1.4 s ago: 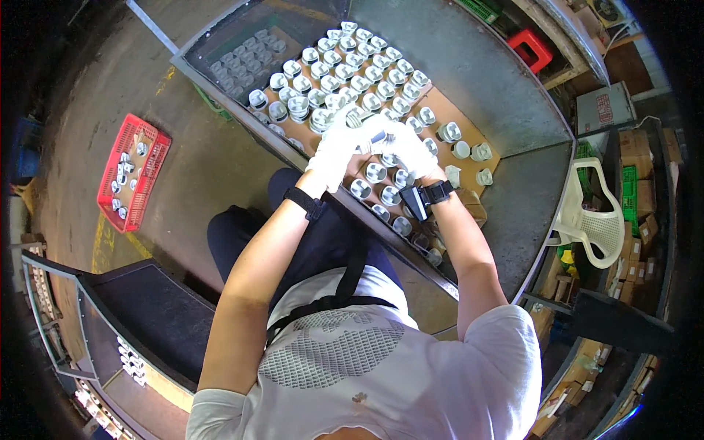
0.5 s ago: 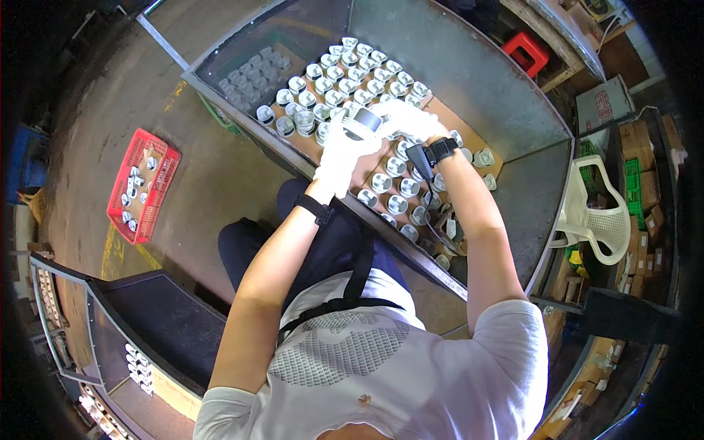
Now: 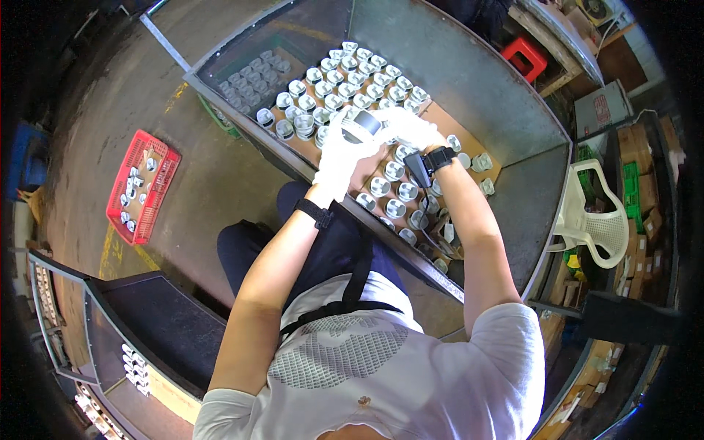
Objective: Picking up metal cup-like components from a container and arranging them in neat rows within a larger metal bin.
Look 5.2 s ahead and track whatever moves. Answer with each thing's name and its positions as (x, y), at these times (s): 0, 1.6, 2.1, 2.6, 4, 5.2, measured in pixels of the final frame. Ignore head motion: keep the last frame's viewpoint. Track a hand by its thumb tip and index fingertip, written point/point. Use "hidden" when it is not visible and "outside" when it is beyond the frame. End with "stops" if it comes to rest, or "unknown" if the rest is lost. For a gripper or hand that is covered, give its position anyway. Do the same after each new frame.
silver piston with dark band: (361, 125) (350, 125) (350, 123) (343, 118) (357, 131) (384, 111)
left hand: (378, 145)/(348, 108) (376, 143)/(353, 111) (375, 146)/(350, 113) (359, 130)/(356, 110) (365, 154)/(351, 110) (352, 137)/(348, 114)

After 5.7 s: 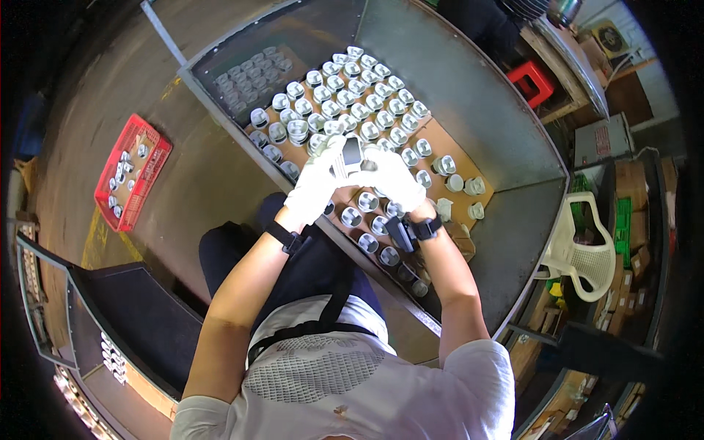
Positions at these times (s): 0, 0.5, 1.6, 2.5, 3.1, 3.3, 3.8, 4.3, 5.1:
silver piston with dark band: (349, 155) (353, 162) (319, 118) stops
left hand: (351, 167)/(343, 139) (352, 153)/(362, 151) (272, 138)/(279, 113) (264, 135)/(276, 117) (269, 133)/(279, 117) (265, 131)/(271, 123) (346, 145)/(352, 134) (373, 185)/(379, 162) (365, 180)/(371, 162)
right hand: (359, 177)/(355, 165) (365, 178)/(355, 167) (334, 117)/(335, 115) (377, 150)/(382, 152) (382, 159)/(381, 156) (381, 157)/(378, 145) (396, 171)/(393, 152) (381, 183)/(380, 160) (384, 174)/(378, 162)

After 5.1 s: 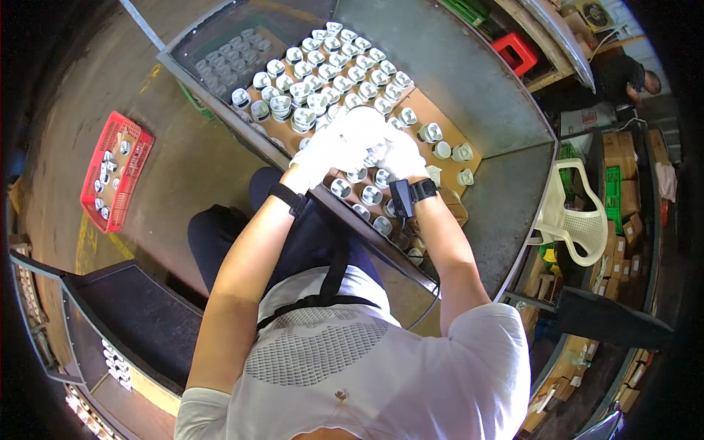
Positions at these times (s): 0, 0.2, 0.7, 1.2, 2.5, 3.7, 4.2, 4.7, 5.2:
silver piston with dark band: (364, 128) (355, 130) (363, 131) (347, 121) (354, 131) (341, 120) (341, 154) (335, 156) (327, 162)
left hand: (352, 145)/(358, 127) (358, 135)/(357, 125) (354, 152)/(353, 135) (353, 146)/(345, 109) (362, 155)/(351, 113) (337, 135)/(327, 103) (275, 104)/(270, 87) (274, 108)/(275, 98) (278, 106)/(279, 95)
right hand: (371, 138)/(365, 127) (361, 143)/(354, 135) (369, 144)/(366, 139) (360, 139)/(357, 133) (371, 117)/(357, 114) (359, 123)/(353, 119) (349, 151)/(353, 152) (335, 161)/(336, 162) (327, 167)/(328, 167)

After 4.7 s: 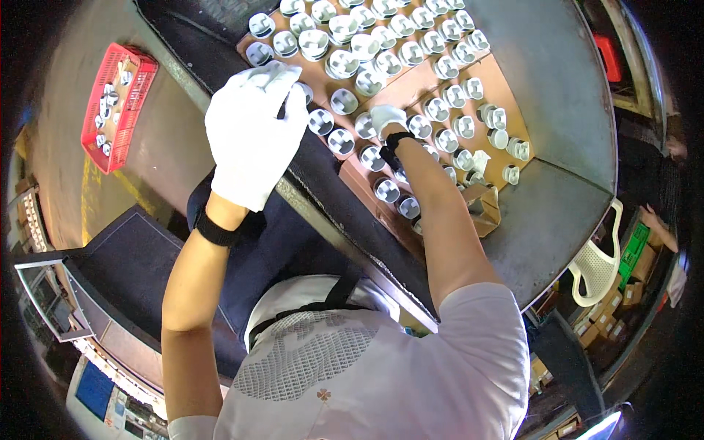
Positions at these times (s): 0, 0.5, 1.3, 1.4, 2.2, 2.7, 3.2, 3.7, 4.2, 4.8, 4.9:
silver piston with dark band: (454, 96) (454, 96) (446, 64) (443, 63) (450, 125) (440, 219) (440, 237) (436, 237) (420, 227) (415, 219) (421, 236)
left hand: (295, 89)/(299, 71) (301, 89)/(306, 68) (283, 106)/(299, 76) (282, 109)/(296, 77) (294, 83)/(297, 73) (403, 170)/(420, 128) (405, 175)/(422, 132) (417, 199)/(431, 159) (406, 169)/(405, 113) (402, 154)/(408, 116) (411, 172)/(418, 119)
right hand: (375, 117)/(375, 117) (362, 117)/(364, 117) (446, 66)/(439, 66) (442, 66)/(437, 65) (429, 121)/(430, 110) (413, 166)/(422, 131) (420, 174)/(430, 140) (422, 154)/(426, 122) (421, 156)/(415, 136) (429, 162)/(426, 142) (434, 165)/(429, 144)

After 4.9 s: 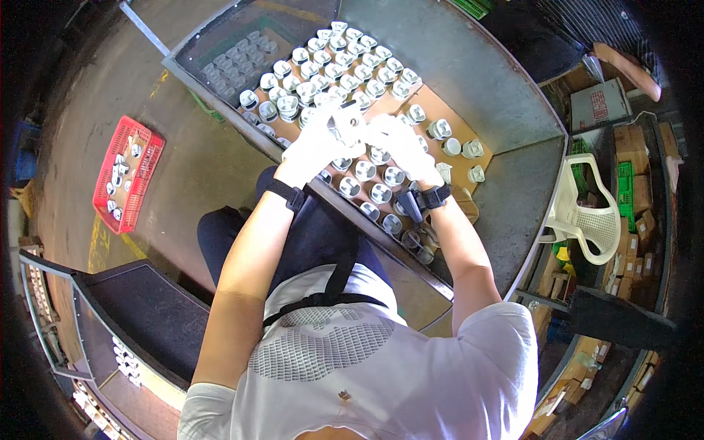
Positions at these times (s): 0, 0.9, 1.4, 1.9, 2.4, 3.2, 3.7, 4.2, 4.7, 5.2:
silver piston with dark band: (348, 123) (329, 117) (331, 122) (343, 130) (361, 139) (353, 139) stops
silver piston with dark band: (401, 89) (401, 89) (401, 89) (401, 89) (401, 89) (401, 89) (396, 86) (393, 93) (390, 106) (395, 117)
left hand: (359, 145)/(352, 109) (355, 137)/(363, 120) (347, 140)/(329, 104) (352, 141)/(346, 113) (288, 112)/(286, 107) (289, 125)/(296, 109) (287, 136)/(295, 113) (291, 129)/(297, 112) (293, 118)/(293, 112) (327, 115)/(333, 108)
right hand: (375, 139)/(368, 128) (392, 116)/(384, 114) (390, 122)/(376, 115) (360, 137)/(353, 126) (365, 150)/(371, 150) (385, 120)/(388, 120) (398, 90)/(396, 93) (398, 113)/(399, 103) (396, 114)/(392, 116) (396, 128)/(395, 122)

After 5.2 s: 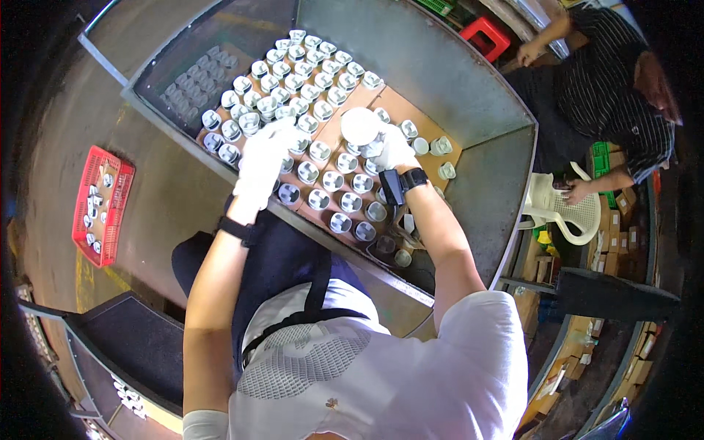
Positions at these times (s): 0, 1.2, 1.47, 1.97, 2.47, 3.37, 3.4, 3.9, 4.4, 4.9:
silver piston with dark band: (360, 128) (308, 150) (304, 151) (312, 154) (292, 142) (278, 155) (278, 157) (281, 153) (277, 158) (274, 140)
left hand: (288, 135)/(294, 126) (309, 161)/(308, 134) (313, 157)/(314, 132) (329, 168)/(319, 128) (321, 159)/(314, 129) (308, 159)/(295, 124) (308, 158)/(298, 124) (291, 148)/(293, 132) (293, 148)/(284, 132) (303, 144)/(303, 125)
right hand: (363, 137)/(361, 131) (324, 163)/(322, 152) (325, 157)/(321, 149) (334, 143)/(328, 140) (349, 123)/(338, 124) (352, 129)/(340, 125) (352, 130)/(340, 126) (326, 182)/(312, 178) (309, 171)/(294, 180) (323, 131)/(313, 124)

